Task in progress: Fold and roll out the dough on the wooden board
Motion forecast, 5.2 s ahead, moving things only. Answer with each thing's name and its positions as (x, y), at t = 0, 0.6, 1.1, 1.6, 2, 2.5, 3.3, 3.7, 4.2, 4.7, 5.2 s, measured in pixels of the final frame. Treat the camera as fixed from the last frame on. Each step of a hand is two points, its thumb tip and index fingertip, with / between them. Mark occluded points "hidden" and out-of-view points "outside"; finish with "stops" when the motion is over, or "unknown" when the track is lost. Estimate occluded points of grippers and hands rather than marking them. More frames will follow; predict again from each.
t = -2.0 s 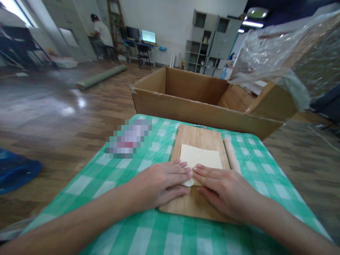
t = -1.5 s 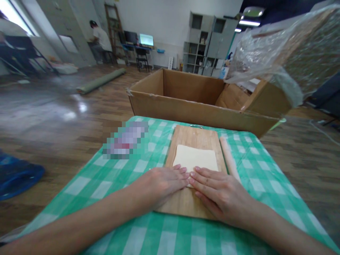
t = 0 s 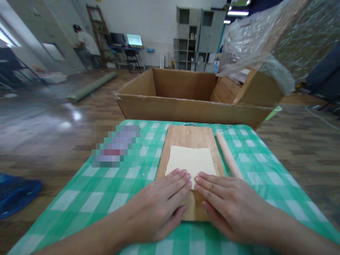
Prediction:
left hand: (183, 207)/(197, 187) (187, 215)/(203, 188) (195, 219)/(206, 182) (195, 236)/(211, 185) (193, 235)/(211, 187) (195, 225)/(202, 175) stops
right hand: (206, 204)/(193, 186) (203, 182)/(193, 161) (201, 187)/(193, 158) (210, 184)/(199, 158) (214, 194)/(200, 160) (208, 174)/(200, 154) (216, 181)/(203, 154) (211, 170)/(201, 151) (210, 160)/(203, 146) (203, 172)/(198, 152) (193, 171)/(193, 149)

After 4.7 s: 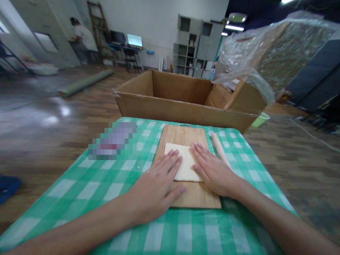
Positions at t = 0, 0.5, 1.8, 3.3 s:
wooden rolling pin: (222, 155) (222, 155) (222, 155) (224, 172)
sheet of pale dough: (185, 162) (184, 161) (174, 163) (183, 163)
left hand: (182, 190)/(184, 161) (185, 160)/(186, 145) (173, 148)/(175, 138) (174, 140)/(179, 139)
right hand: (193, 168)/(190, 150) (184, 165)/(185, 147) (172, 154)/(175, 140) (206, 144)/(207, 136)

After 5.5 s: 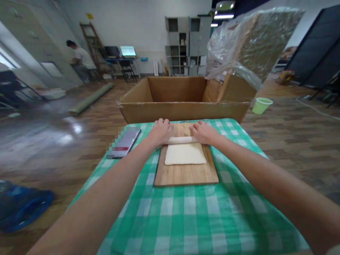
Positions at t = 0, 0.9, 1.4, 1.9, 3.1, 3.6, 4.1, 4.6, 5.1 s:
wooden rolling pin: (182, 140) (182, 148) (182, 136) (182, 135) (184, 136) (184, 136) (184, 133) (184, 133) (185, 136)
right hand: (193, 133)/(193, 131) (190, 149)/(192, 138) (190, 131)/(188, 128) (190, 130)/(188, 128) (195, 129)/(198, 135) (196, 131)/(199, 135) (196, 128)/(199, 132) (195, 126)/(198, 131) (207, 120)/(211, 131)

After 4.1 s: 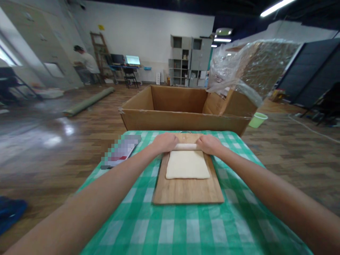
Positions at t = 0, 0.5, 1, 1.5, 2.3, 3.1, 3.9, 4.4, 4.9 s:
wooden rolling pin: (186, 147) (186, 146) (189, 149) (187, 154) (186, 148) (185, 148) (184, 150) (185, 148) (186, 163)
right hand: (199, 141)/(202, 146) (198, 140)/(200, 144) (210, 134)/(213, 146) (201, 142)/(205, 152) (200, 142)/(200, 141) (199, 143)/(197, 144) (195, 144)/(195, 144) (192, 145)/(193, 143) (197, 178)/(198, 156)

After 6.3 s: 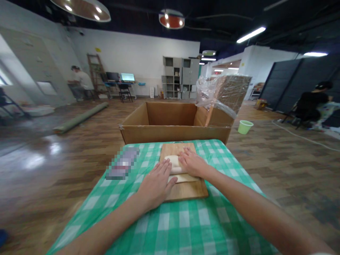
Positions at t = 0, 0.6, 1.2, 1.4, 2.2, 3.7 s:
wooden rolling pin: (177, 170) (178, 175) (179, 181) (179, 179) (181, 190) (179, 184)
left hand: (175, 177)/(174, 164) (174, 167)/(173, 159) (176, 179)/(174, 167) (176, 177)/(175, 166) (170, 201)/(176, 186) (177, 196)/(169, 181)
right hand: (182, 159)/(180, 156) (180, 169)/(180, 160) (181, 182)/(179, 170) (180, 180)/(179, 168) (194, 194)/(186, 185) (187, 197)/(184, 173)

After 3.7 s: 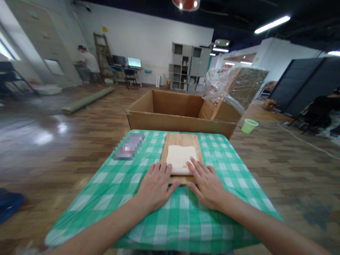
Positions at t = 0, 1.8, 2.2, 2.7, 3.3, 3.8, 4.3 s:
wooden rolling pin: (181, 171) (180, 146) (180, 146) (181, 145) (182, 144) (182, 145) (185, 135)
left hand: (178, 182)/(172, 168) (175, 139)/(173, 140) (175, 140)/(174, 139) (175, 137)/(173, 135) (171, 137)/(167, 142) (170, 140)/(169, 142) (162, 129)/(164, 129)
right hand: (188, 183)/(187, 162) (184, 137)/(186, 141) (183, 140)/(183, 139) (185, 138)/(185, 139) (193, 138)/(196, 143) (194, 141)/(195, 146) (197, 134)/(199, 143)

